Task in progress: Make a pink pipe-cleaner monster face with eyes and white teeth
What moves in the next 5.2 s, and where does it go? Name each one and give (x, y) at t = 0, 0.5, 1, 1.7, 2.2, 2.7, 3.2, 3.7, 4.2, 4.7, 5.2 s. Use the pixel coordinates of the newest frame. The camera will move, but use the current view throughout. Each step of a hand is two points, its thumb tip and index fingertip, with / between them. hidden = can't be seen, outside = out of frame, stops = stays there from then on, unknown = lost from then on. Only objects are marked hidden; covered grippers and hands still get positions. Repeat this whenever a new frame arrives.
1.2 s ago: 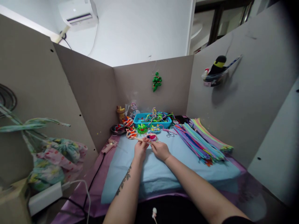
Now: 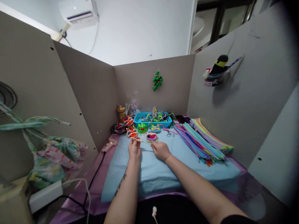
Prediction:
light blue pipe cleaner: (146, 142) (146, 143) (146, 143) (146, 144) (146, 148) (144, 150) (144, 148) (145, 148) (146, 148) (143, 152) (143, 154)
thin peach-colored stick: (136, 139) (136, 140) (136, 139) (137, 139) (139, 139) (135, 141) (133, 141) (132, 141) (133, 141) (131, 139) (126, 141)
left hand: (134, 137)/(135, 136) (131, 137)/(132, 135) (133, 137)/(134, 136) (139, 138)/(138, 137) (138, 138)/(138, 136) (134, 137)/(134, 138) (129, 135)/(132, 134) (128, 135)/(131, 133) (129, 134)/(132, 133) (130, 136)/(130, 134) (121, 137)/(128, 137)
right hand: (152, 146)/(152, 147) (152, 146)/(152, 147) (152, 145)/(152, 147) (151, 147)/(150, 149) (149, 151)/(146, 156) (149, 152)/(147, 156) (151, 152)/(148, 149) (156, 154)/(149, 150) (159, 154)/(152, 150) (150, 156)/(146, 162) (149, 159)/(150, 162)

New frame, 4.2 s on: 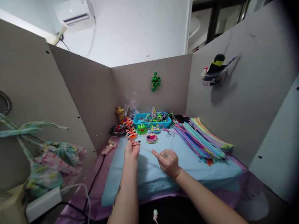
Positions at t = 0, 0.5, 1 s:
light blue pipe cleaner: (146, 150) (143, 154) (143, 156)
thin peach-colored stick: (132, 142) (131, 141) (125, 143)
left hand: (129, 136)/(131, 135) (129, 138)/(129, 136) (120, 140)/(128, 139)
right hand: (159, 156)/(152, 152) (150, 158)/(147, 164) (150, 160)/(150, 164)

